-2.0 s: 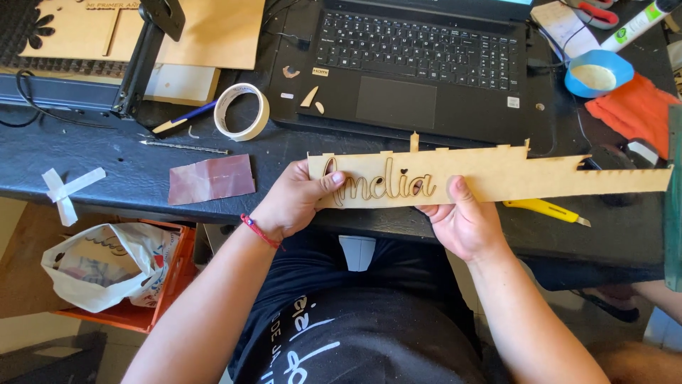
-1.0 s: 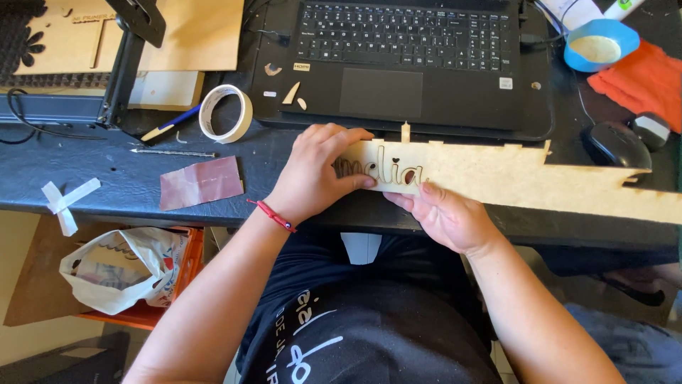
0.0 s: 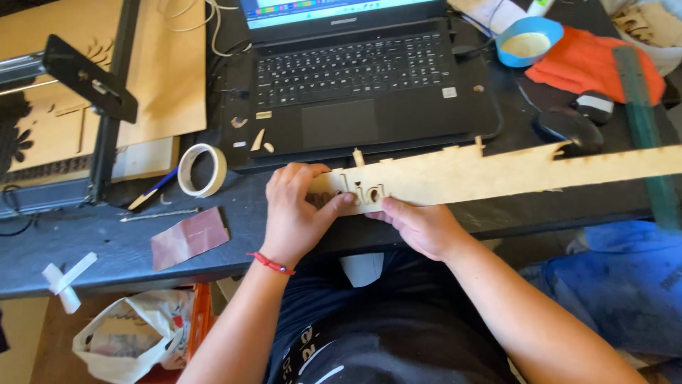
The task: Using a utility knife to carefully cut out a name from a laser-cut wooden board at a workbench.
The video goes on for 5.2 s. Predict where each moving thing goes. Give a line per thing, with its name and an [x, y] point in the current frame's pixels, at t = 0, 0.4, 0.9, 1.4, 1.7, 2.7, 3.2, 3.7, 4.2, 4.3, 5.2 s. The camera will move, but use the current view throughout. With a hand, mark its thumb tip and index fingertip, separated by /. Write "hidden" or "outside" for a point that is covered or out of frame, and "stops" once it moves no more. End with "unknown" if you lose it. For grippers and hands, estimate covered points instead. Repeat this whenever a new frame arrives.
long laser-cut wooden board with name: [437, 178] [432, 172] [428, 178] [434, 186] [433, 191] [439, 196] [389, 211] [396, 208] [399, 208] [400, 209] [395, 200]
left hand: [350, 201]/[327, 174] [346, 196]/[319, 173] [348, 193]/[318, 175] [329, 204]/[326, 182] [332, 208]/[336, 200] [333, 205]/[328, 191] [288, 239]/[287, 230] [286, 242]/[296, 228] [294, 238]/[300, 220] [296, 239]/[301, 220] [293, 227]/[296, 217]
right hand: [382, 202]/[366, 186] [389, 197]/[381, 185] [384, 197]/[376, 192] [385, 200]/[370, 190] [379, 203]/[375, 221] [384, 203]/[369, 190] [437, 205]/[426, 167] [460, 193]/[448, 164] [458, 197]/[447, 168] [459, 197]/[447, 167] [451, 222]/[443, 162]

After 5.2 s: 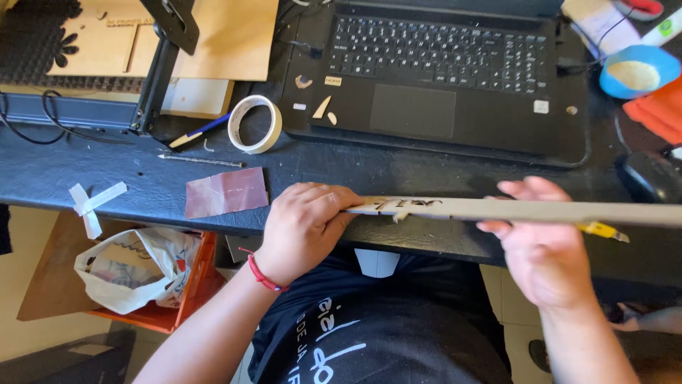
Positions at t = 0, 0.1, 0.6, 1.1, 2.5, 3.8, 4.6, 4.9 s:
long laser-cut wooden board with name: [474, 209] [515, 178] [473, 71] [461, 66] [444, 57] [440, 58] [451, 53] [453, 51]
left hand: [353, 209]/[360, 200] [374, 220]/[372, 207] [403, 213]/[403, 204] [403, 195]/[401, 189] [417, 199]/[412, 188] [412, 191]/[409, 181] [408, 201]/[409, 187] [409, 200]/[410, 185]
right hand: [532, 249]/[532, 181] [487, 245]/[485, 214] [411, 206]/[407, 193] [407, 189]/[406, 175] [407, 196]/[412, 171] [401, 198]/[407, 168] [406, 194]/[411, 174] [408, 195]/[413, 172]

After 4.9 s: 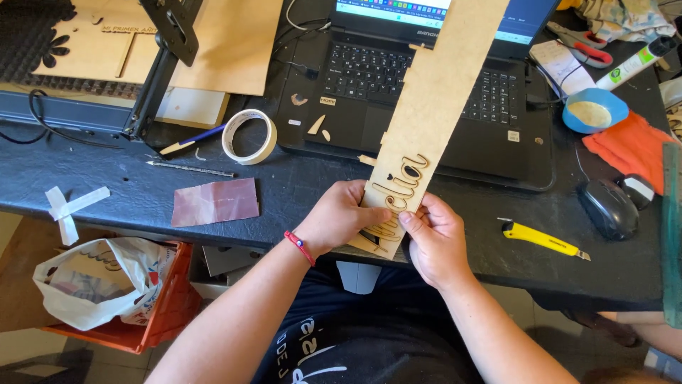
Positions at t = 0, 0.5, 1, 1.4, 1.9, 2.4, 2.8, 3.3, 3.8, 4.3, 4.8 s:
long laser-cut wooden board with name: [440, 84] [437, 85] [435, 85] [426, 86] [456, 88] [459, 91] [452, 89] [450, 88] [460, 91] [519, 249] [515, 199]
left hand: [397, 217]/[397, 203] [401, 207]/[396, 199] [396, 208]/[394, 201] [387, 198]/[390, 194] [393, 231]/[396, 210] [389, 232]/[391, 215] [386, 225]/[385, 210] [386, 213]/[379, 204] [387, 220]/[380, 215] [359, 238]/[385, 221] [340, 240]/[353, 242]
right hand: [396, 213]/[401, 191] [392, 218]/[397, 192] [392, 217]/[396, 192] [394, 211]/[393, 192] [405, 210]/[410, 179] [404, 210]/[409, 177] [396, 218]/[411, 180] [396, 213]/[415, 175] [400, 218]/[411, 186] [399, 293]/[399, 223] [419, 275]/[413, 227]

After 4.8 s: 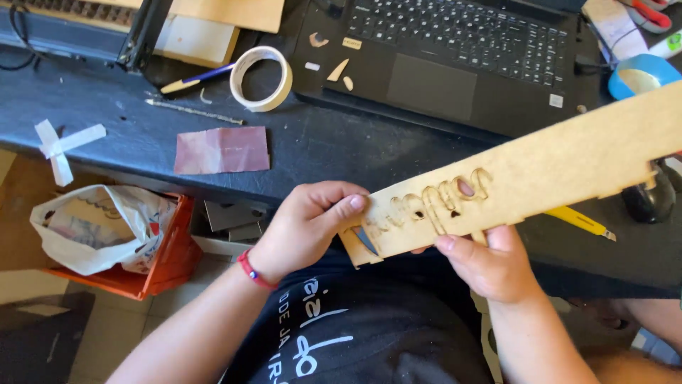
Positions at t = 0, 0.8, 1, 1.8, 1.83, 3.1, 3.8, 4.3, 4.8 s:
long laser-cut wooden board with name: [570, 162] [528, 63] [537, 64] [529, 64] [530, 65] [513, 58] [316, 68] [288, 117] [295, 122]
left hand: [361, 198]/[373, 201] [392, 166]/[407, 170] [393, 162]/[409, 169] [415, 178]/[416, 176] [415, 178]/[415, 176] [423, 182]/[424, 181] [432, 186]/[431, 177] [413, 181]/[405, 171] [425, 179]/[416, 177]
right hand: [445, 240]/[443, 189] [427, 181]/[414, 170] [427, 176]/[414, 162] [434, 166]/[423, 167] [434, 166]/[422, 167] [427, 185]/[427, 179] [448, 178]/[451, 161] [431, 182]/[435, 165] [431, 176]/[437, 159]

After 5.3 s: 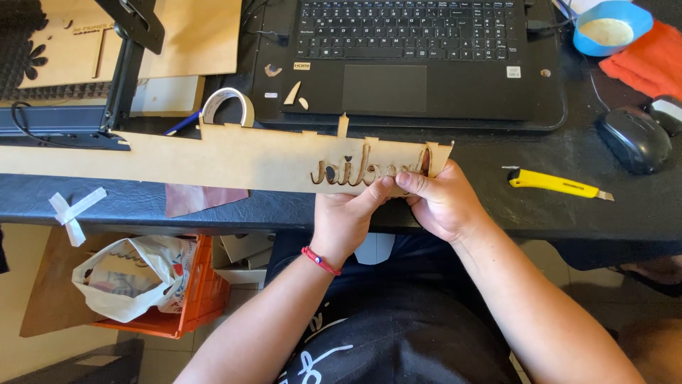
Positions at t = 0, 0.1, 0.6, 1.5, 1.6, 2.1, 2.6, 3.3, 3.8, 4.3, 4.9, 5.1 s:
long laser-cut wooden board with name: [250, 158] [252, 159] [253, 157] [249, 156] [250, 150] [246, 152] [247, 144] stops
left hand: [397, 173]/[390, 170] [396, 173]/[389, 170] [395, 175]/[388, 174] [393, 183]/[385, 176] [393, 181]/[385, 172] [389, 184]/[383, 169] [385, 178]/[376, 157] [394, 195]/[382, 167] [386, 184]/[378, 167] [387, 189]/[377, 166] stops
right hand: [388, 174]/[389, 152] [389, 173]/[390, 152] [389, 173]/[390, 152] [385, 185]/[389, 163] [386, 185]/[389, 163] [385, 188]/[387, 166] [380, 193]/[383, 158] [382, 180]/[380, 170] [385, 178]/[385, 166] [398, 177]/[393, 166] [396, 180]/[399, 160] [395, 181]/[408, 159]

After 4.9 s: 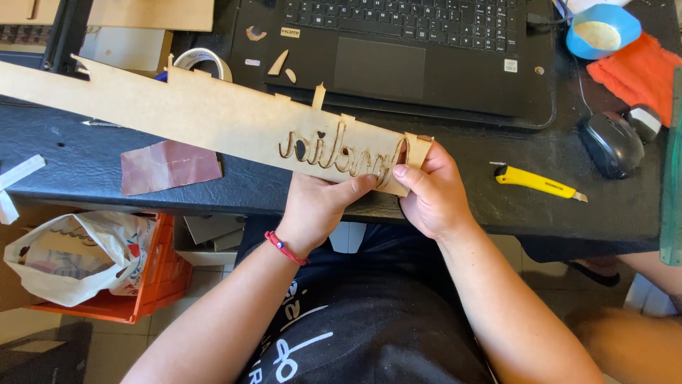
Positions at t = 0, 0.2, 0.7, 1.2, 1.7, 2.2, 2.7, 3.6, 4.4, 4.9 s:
long laser-cut wooden board with name: [221, 117] [222, 117] [226, 114] [222, 119] [219, 111] [204, 133] [209, 119] [197, 129] [211, 203] [216, 199]
yellow utility knife: [539, 183] [539, 183] [539, 183] [539, 183] [539, 183] [539, 183] [539, 183] [539, 183] [542, 189] [511, 194]
left hand: [378, 180]/[366, 149] [380, 180]/[367, 151] [379, 182]/[367, 156] [374, 185]/[365, 155] [371, 179]/[361, 150] [378, 177]/[370, 159] [373, 172]/[370, 158] [364, 165]/[359, 156] [334, 219]/[340, 228] [339, 231]/[349, 254]
right hand: [389, 170]/[394, 148] [388, 171]/[403, 149] [398, 162]/[412, 151] [430, 145]/[412, 162] [415, 144]/[401, 146] [385, 176]/[389, 163] [380, 183]/[386, 164] [382, 184]/[383, 158] [535, 196]/[539, 177] [460, 198]/[496, 179]

